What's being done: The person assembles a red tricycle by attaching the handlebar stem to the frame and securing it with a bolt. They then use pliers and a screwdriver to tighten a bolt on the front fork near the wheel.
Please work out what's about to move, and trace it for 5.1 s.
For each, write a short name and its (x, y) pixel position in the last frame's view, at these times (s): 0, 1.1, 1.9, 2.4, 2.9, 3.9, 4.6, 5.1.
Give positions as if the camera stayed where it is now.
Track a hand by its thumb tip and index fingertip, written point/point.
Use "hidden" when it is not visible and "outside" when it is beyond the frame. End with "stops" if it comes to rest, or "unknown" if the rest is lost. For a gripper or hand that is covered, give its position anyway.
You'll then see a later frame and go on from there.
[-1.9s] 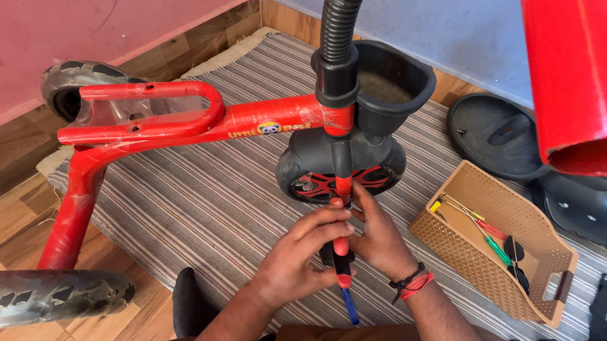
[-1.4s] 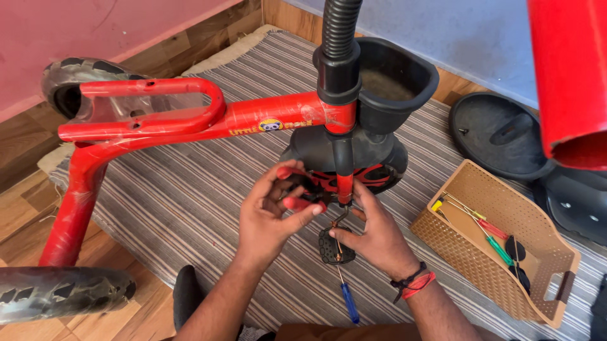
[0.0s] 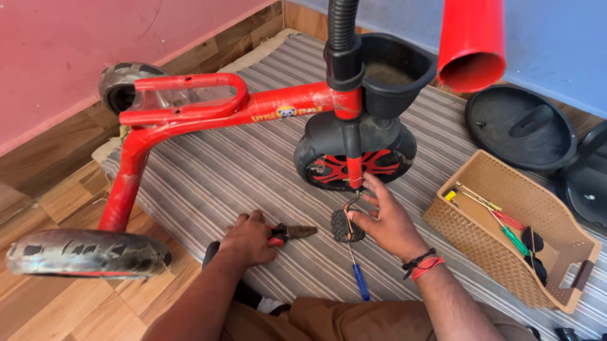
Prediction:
red and black handled pliers: (281, 234) (300, 209) (304, 191) (307, 195) (310, 214) (305, 198) stops
left hand: (269, 253)/(268, 239) (291, 239)/(305, 222) (292, 216)/(301, 194) (295, 209)/(303, 204) (317, 226)/(318, 227) (291, 217)/(305, 201) (297, 214)/(305, 202) (299, 214)/(302, 206)

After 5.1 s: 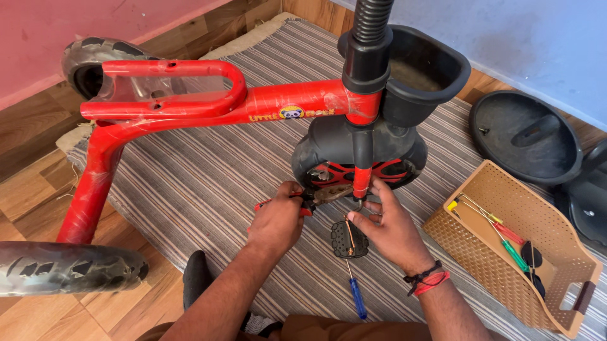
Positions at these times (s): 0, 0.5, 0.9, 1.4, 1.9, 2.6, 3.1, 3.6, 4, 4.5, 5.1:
red and black handled pliers: (304, 201) (307, 214) (302, 219) (308, 212) (311, 209) (284, 232) (257, 233) stops
left hand: (296, 218)/(299, 209) (325, 226)/(295, 230) (308, 234)/(293, 232) (302, 224)/(306, 210) (306, 220)/(308, 205) (301, 251)/(276, 234) (345, 191)/(345, 183) (345, 190)/(348, 189) (345, 189)/(347, 189) (347, 191)/(348, 184) (347, 191)/(350, 184)
right hand: (351, 217)/(371, 174) (351, 218)/(371, 173) (350, 218)/(370, 174) (350, 219)/(368, 177) (349, 217)/(366, 179) (369, 200)/(369, 185) (370, 193)/(368, 188) stops

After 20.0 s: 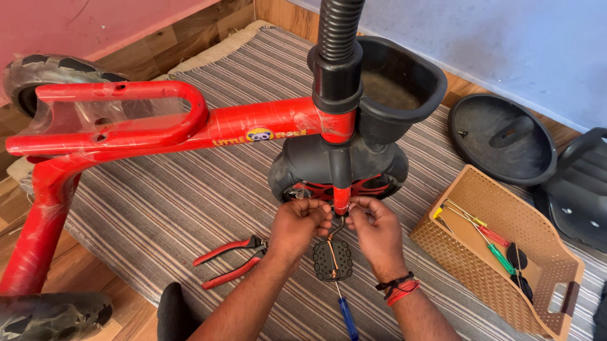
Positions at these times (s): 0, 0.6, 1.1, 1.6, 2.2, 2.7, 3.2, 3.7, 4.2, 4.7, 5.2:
left hand: (326, 207)/(330, 209) (319, 210)/(326, 207) (327, 212)/(335, 208) (314, 205)/(321, 198) (328, 213)/(335, 209) (320, 207)/(328, 202) (328, 214)/(338, 208) stops
right hand: (353, 205)/(349, 202) (358, 206)/(352, 202) (355, 205)/(351, 204) (370, 201)/(363, 196) (359, 206)/(354, 203) (366, 204)/(359, 200) (361, 208)/(355, 205) (356, 207)/(351, 203) stops

